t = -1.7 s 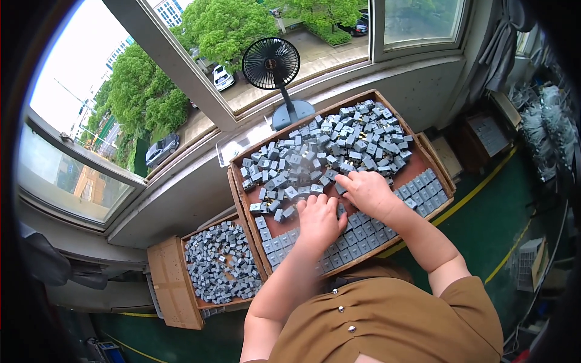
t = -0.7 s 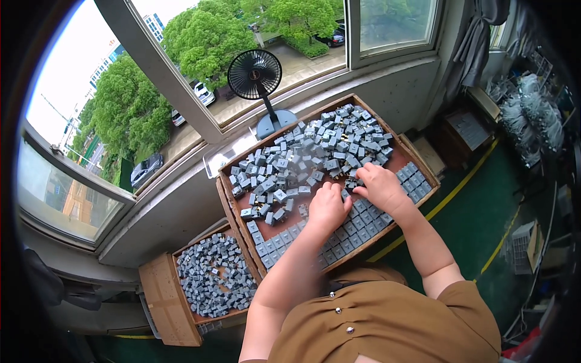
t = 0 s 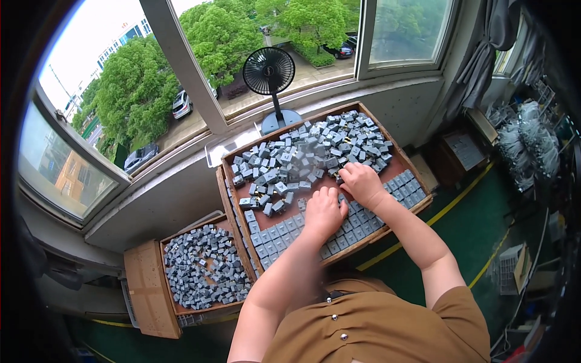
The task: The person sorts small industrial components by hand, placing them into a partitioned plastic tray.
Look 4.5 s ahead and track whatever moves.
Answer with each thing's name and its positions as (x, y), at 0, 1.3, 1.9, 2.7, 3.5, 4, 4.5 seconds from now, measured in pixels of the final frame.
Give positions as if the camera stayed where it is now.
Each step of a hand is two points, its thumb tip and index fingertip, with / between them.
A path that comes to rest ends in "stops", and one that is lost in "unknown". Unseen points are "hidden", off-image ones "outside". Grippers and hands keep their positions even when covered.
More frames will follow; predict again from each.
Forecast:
small grey switch block: (340, 179) (350, 186) (355, 191) hidden hidden hidden hidden
small grey switch block: hidden (367, 176) (366, 178) (361, 190) hidden hidden hidden
small grey switch block: hidden hidden hidden hidden (377, 169) (375, 172) (367, 188)
left hand: (342, 202)/(333, 195) (346, 194)/(344, 184) (359, 193)/(354, 178) (363, 195)/(356, 187) (370, 187)/(363, 180) (369, 192)/(359, 190) (370, 191)/(361, 186)
right hand: (343, 184)/(345, 177) (378, 183)/(377, 174) (371, 180)/(370, 172) (366, 174)/(363, 170) (382, 168)/(382, 164) (385, 174)/(382, 167) (384, 183)/(377, 178)

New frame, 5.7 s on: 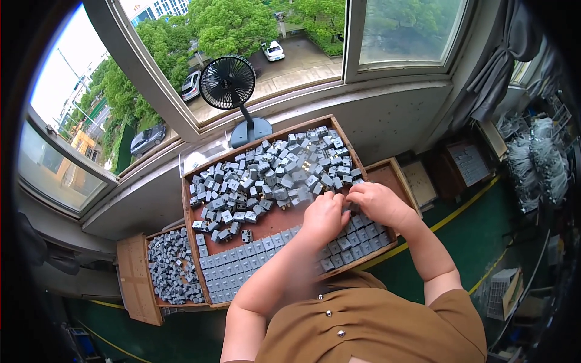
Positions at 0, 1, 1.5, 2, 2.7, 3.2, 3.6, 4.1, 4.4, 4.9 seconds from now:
left hand: (346, 212)/(340, 203) (361, 209)/(349, 201) (307, 220)/(301, 211) (226, 225)/(227, 223) (234, 225)/(232, 224) (221, 239)/(222, 239) (244, 234)/(237, 232) (237, 237)/(229, 233) (238, 238)/(231, 234) (240, 228)/(235, 228)
right hand: (357, 204)/(350, 201) (366, 192)/(363, 183) (339, 216)/(332, 208) (239, 225)/(236, 221) (243, 226)/(235, 226) (256, 226)/(244, 223) (271, 223)/(262, 223) (255, 231)/(254, 225) (240, 225)/(235, 220) (258, 223)/(253, 221)

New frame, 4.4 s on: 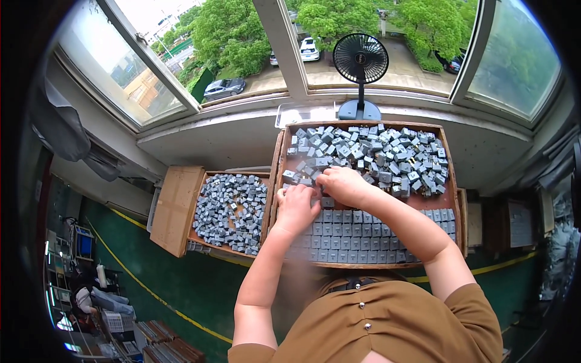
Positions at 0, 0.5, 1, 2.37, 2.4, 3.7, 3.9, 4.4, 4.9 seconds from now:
left hand: (318, 203)/(312, 196) (325, 194)/(320, 192) (338, 201)/(332, 192) (351, 204)/(346, 196) (350, 205)/(346, 196) (372, 202)/(371, 191) (370, 200)/(364, 193) (374, 194)/(367, 186) (375, 200)/(380, 191)
right hand: (326, 191)/(324, 184) (347, 196)/(342, 192) (377, 202)/(375, 204) (380, 196)/(378, 188) (384, 197)/(382, 187) (393, 188)/(392, 178) (401, 195)/(398, 182) (389, 189)/(391, 184) (400, 208)/(403, 198)

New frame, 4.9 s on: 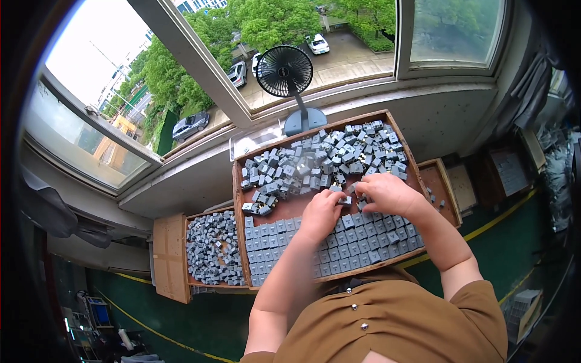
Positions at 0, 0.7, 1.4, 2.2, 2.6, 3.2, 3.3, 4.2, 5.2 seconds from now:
left hand: (340, 206)/(342, 195) (349, 211)/(342, 197) (361, 202)/(350, 192) (370, 193)/(360, 185) (374, 190)/(367, 186) (372, 192)/(365, 186) (373, 192)/(366, 186) (370, 206)/(363, 201) (374, 201)/(365, 197)
right hand: (366, 207)/(366, 196) (366, 193)/(367, 189) (372, 190)/(375, 180) (389, 181)/(386, 174) (386, 183)/(384, 174) (388, 180)/(380, 176) (386, 184)/(379, 181) (385, 184)/(381, 180) (390, 188)/(392, 183)

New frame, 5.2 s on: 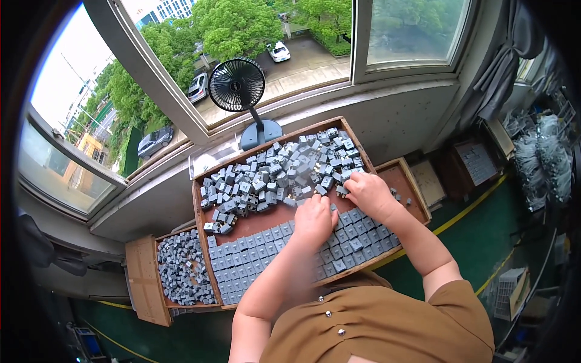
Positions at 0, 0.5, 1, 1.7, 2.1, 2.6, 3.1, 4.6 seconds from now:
small grey switch block: (342, 191) (349, 187) (340, 205) hidden hidden hidden hidden hidden
left hand: (333, 209)/(324, 207) (346, 207)/(338, 198) (343, 210)/(334, 196) (358, 203)/(346, 193) (351, 207)/(339, 199) (354, 205)/(345, 194) (360, 200)/(351, 189) (368, 203)/(357, 198)
right hand: (348, 194)/(350, 189) (357, 190)/(357, 177) (349, 195)/(348, 180) (366, 191)/(366, 183) (365, 189)/(366, 179) (362, 185)/(366, 180) (369, 189)/(367, 180) (376, 184)/(372, 178)

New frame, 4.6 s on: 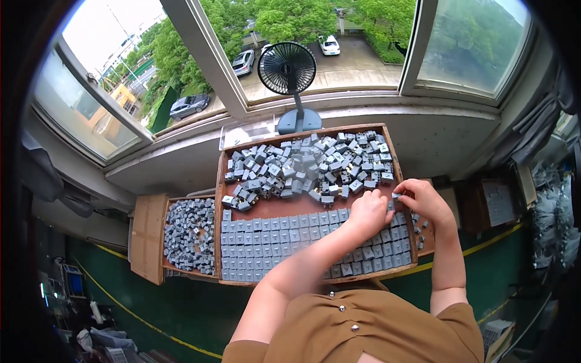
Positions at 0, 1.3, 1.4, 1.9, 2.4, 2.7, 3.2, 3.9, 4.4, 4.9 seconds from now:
small grey switch block: hidden (250, 195) (251, 196) (255, 210) hidden hidden hidden hidden hidden hidden
left hand: (389, 214)/(380, 207) (248, 203)/(245, 192) (249, 204)/(245, 193) (253, 210)/(247, 207) (250, 206)/(242, 203) (262, 214)/(253, 208) (255, 214)/(251, 206) (268, 211)/(268, 205) (275, 211)/(270, 204) (266, 210)/(269, 200)
right hand: (402, 197)/(399, 191) (261, 207)/(259, 200) (271, 210)/(266, 206) (275, 185)/(269, 175) (275, 216)/(272, 209) (276, 208)/(268, 207) (272, 200)/(264, 196) (264, 186)/(259, 175) (275, 199)/(272, 190) (284, 213)/(287, 206)

